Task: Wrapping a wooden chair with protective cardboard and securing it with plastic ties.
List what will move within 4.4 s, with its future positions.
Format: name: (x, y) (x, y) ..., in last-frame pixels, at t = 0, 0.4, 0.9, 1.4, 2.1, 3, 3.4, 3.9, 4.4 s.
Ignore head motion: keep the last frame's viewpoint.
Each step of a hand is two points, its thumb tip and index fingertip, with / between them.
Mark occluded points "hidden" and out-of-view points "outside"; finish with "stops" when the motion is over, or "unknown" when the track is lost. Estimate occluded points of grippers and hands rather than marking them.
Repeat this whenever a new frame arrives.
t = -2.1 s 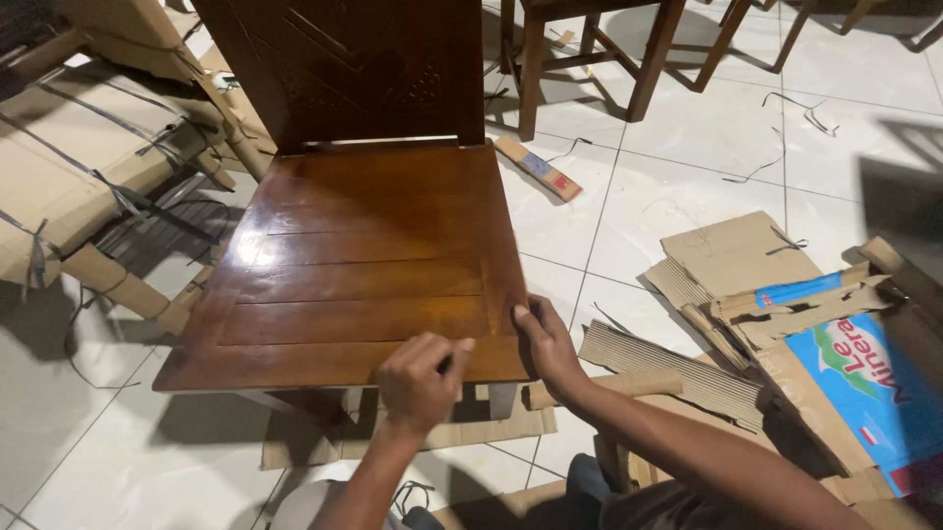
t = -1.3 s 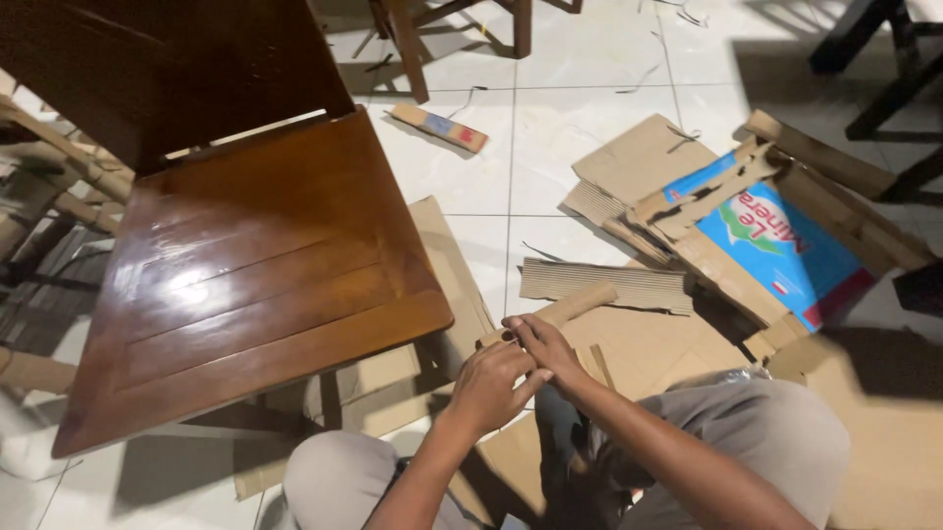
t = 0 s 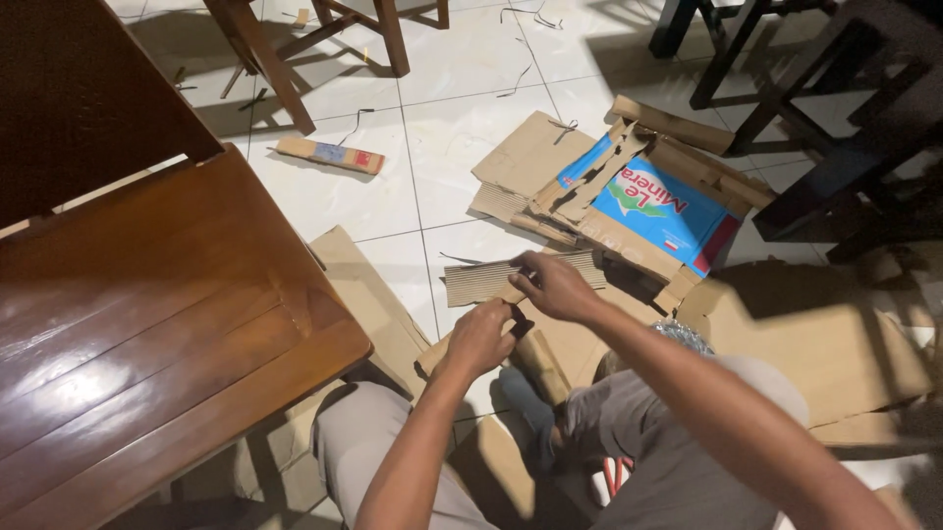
corrugated cardboard strip: (504, 280) (504, 280) (518, 262) (522, 268) (519, 260) (399, 373) (405, 385) (416, 376) (372, 391)
long folded brown cardboard strip: (471, 327) (490, 316) (489, 310) (489, 333) (477, 357) (351, 439) stops
left hand: (523, 326)/(513, 329) (518, 302)/(515, 304) (477, 340)/(462, 315) (487, 393)/(480, 354) (464, 437)/(463, 421) (412, 391)/(401, 383) (413, 404)/(410, 400) (400, 417)/(396, 407) (361, 425)/(358, 425)
right hand: (514, 280)/(513, 267) (545, 268)/(548, 257) (558, 274)/(560, 267) (537, 272)/(538, 264) (542, 281)/(546, 280) (416, 452)/(421, 418) (428, 421)/(418, 411) (405, 419)/(425, 363) (373, 418)/(373, 363)

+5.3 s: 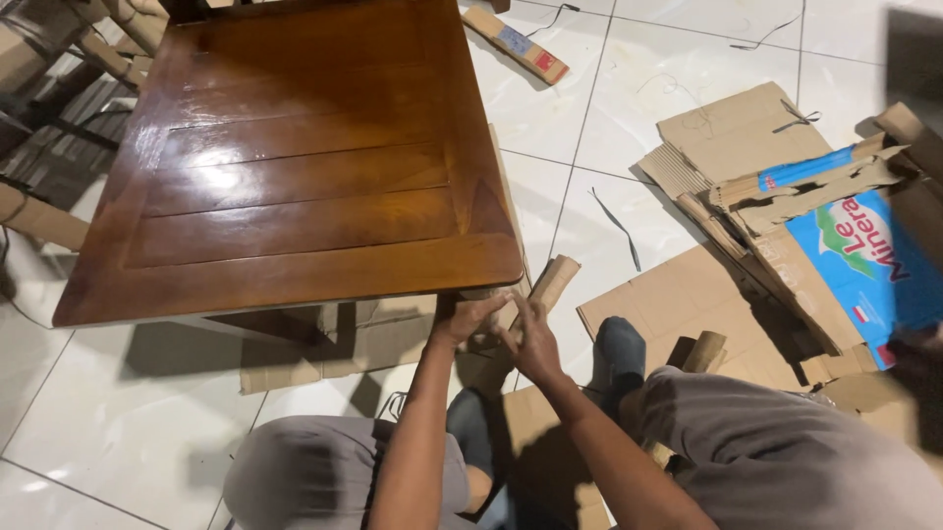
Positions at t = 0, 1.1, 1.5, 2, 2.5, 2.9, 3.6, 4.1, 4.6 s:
corrugated cardboard strip: (501, 311) (493, 307) (496, 304) (471, 346) (451, 339) (457, 347) (464, 393) (465, 399) (443, 382)
left hand: (514, 299)/(509, 287) (521, 299)/(503, 320) (531, 297)/(525, 318) (487, 339)/(472, 312) (481, 313)/(437, 304) (472, 326)/(465, 334) (466, 344)/(460, 386) (469, 350)/(460, 400) (464, 349)/(454, 384)
right hand: (497, 329)/(512, 292) (489, 327)/(508, 297) (488, 319)/(503, 308) (458, 346)/(465, 320) (456, 351)/(455, 319) (460, 359)/(461, 327) (462, 392)/(458, 353) (459, 388)/(460, 362) (443, 377)/(457, 359)

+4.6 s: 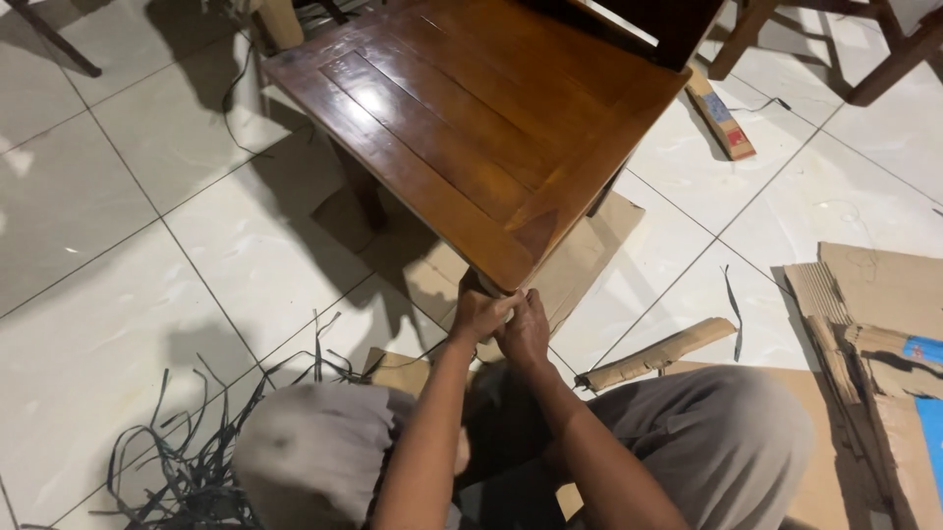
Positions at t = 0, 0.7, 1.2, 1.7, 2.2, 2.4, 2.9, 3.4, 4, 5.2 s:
left hand: (529, 282)/(506, 302) (527, 297)/(509, 274) (528, 293)/(513, 271) (532, 291)/(513, 265) (529, 295)/(506, 264) (532, 296)/(509, 265) (493, 337)/(449, 295) (386, 392)/(374, 381) (363, 384)/(360, 375) (350, 409)/(335, 406)
right hand: (490, 314)/(509, 307) (494, 317)/(511, 302) (496, 318)/(512, 296) (494, 316)/(509, 296) (495, 316)/(511, 298) (494, 314)/(511, 295) (477, 354)/(494, 342) (467, 377)/(477, 359) (462, 373)/(470, 362) (461, 377)/(468, 368)

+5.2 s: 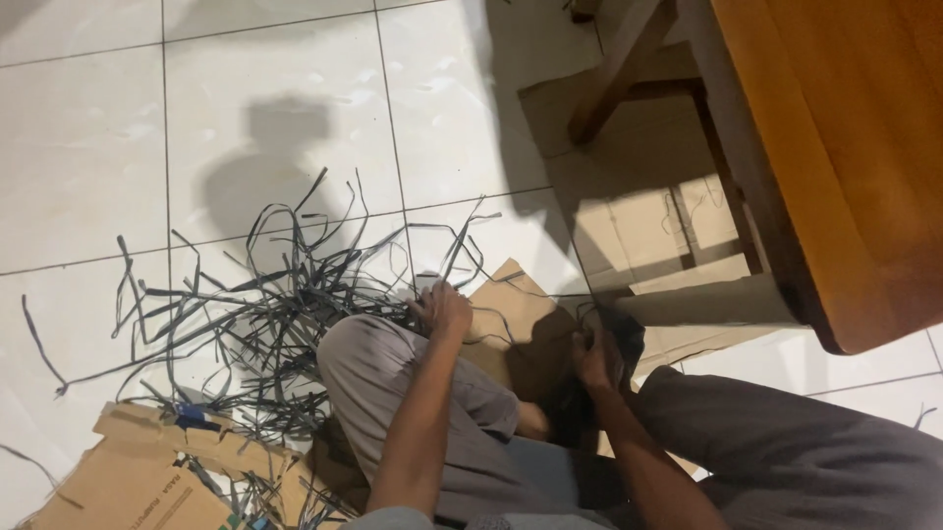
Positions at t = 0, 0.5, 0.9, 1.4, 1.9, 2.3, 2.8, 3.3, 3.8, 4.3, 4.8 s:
short black plastic tie: (446, 283) (455, 280) (507, 293) (543, 286) (567, 302) (560, 320) (477, 306) hidden hidden hidden hidden
long black plastic tie: hidden hidden hidden hidden hidden hidden hidden hidden (359, 261) (386, 273) (394, 269)
left hand: (459, 296)/(447, 284) (460, 278)/(464, 272) (521, 327)/(528, 312) (533, 302)/(532, 291) (560, 299)/(547, 286) (563, 335)/(557, 325) (483, 313)/(481, 306) (386, 278)/(366, 272) (369, 270)/(345, 268) (381, 295)/(375, 285) (402, 298)/(381, 279)
right hand: (578, 335)/(587, 330) (566, 332)/(574, 321) (543, 349)/(549, 333) (554, 349)/(559, 333) (585, 309)/(576, 313) (570, 309)/(568, 313) (518, 338)/(542, 325) (484, 389)/(486, 361) (487, 387)/(483, 355) stops

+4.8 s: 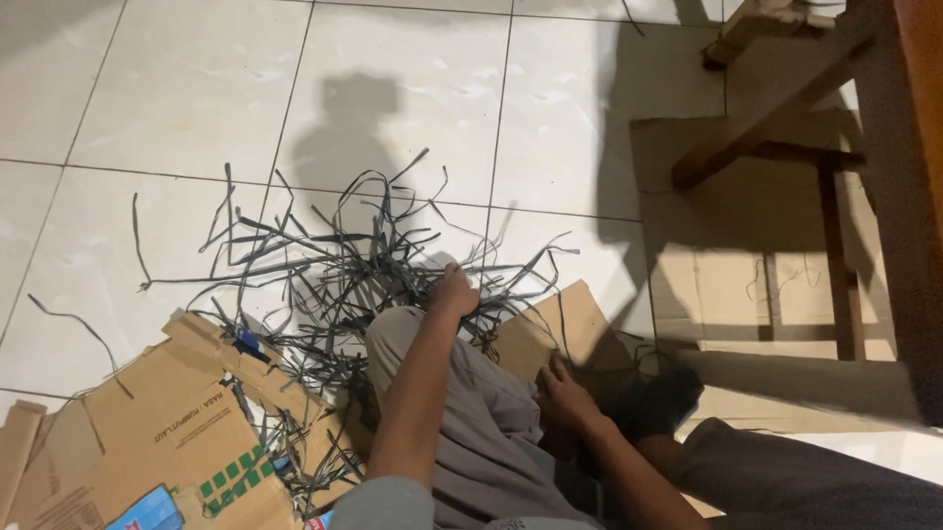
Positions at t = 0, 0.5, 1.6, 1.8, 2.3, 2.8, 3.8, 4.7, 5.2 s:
long black plastic tie: (474, 262) (591, 306) (641, 334) (640, 322) (660, 323) (664, 343) (669, 342) (808, 367) (822, 363)
left hand: (475, 291)/(458, 268) (571, 336)/(569, 311) (659, 335)/(645, 324) (652, 292)/(645, 287) (654, 268)/(652, 261) (661, 341)/(645, 332) (646, 265)/(656, 272) (762, 309)/(776, 296) (838, 307)/(842, 313)
right hand: (532, 397)/(541, 367) (578, 337)/(572, 330) (637, 350)/(635, 349) (658, 359)/(651, 360) (665, 354)/(660, 356) (658, 358)/(658, 362) (689, 384)/(686, 379) (900, 495)/(892, 468) (928, 395)/(912, 397)

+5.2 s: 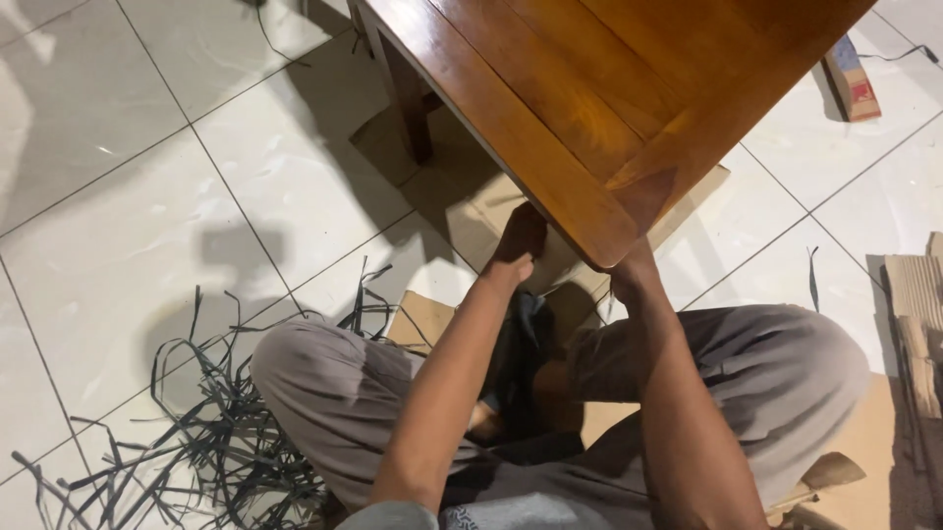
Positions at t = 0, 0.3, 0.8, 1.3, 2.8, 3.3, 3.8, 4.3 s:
long black plastic tie: (567, 247) (533, 211) (575, 264) (568, 266) (556, 284) (546, 287) (544, 293) (554, 268)
left hand: (544, 202)/(555, 202) (501, 197)/(512, 189) (551, 266)/(552, 264) (573, 261)/(571, 261) (551, 317)/(556, 296) (551, 292)/(552, 278) (546, 286)/(542, 279) (538, 272)/(531, 268)
right hand: (629, 220)/(624, 228) (613, 232)/(610, 239) (588, 267)/(586, 269) (565, 298)/(570, 284) (563, 276)/(561, 276) (558, 289)/(551, 280) (561, 302)/(558, 283) (563, 276)/(564, 281)

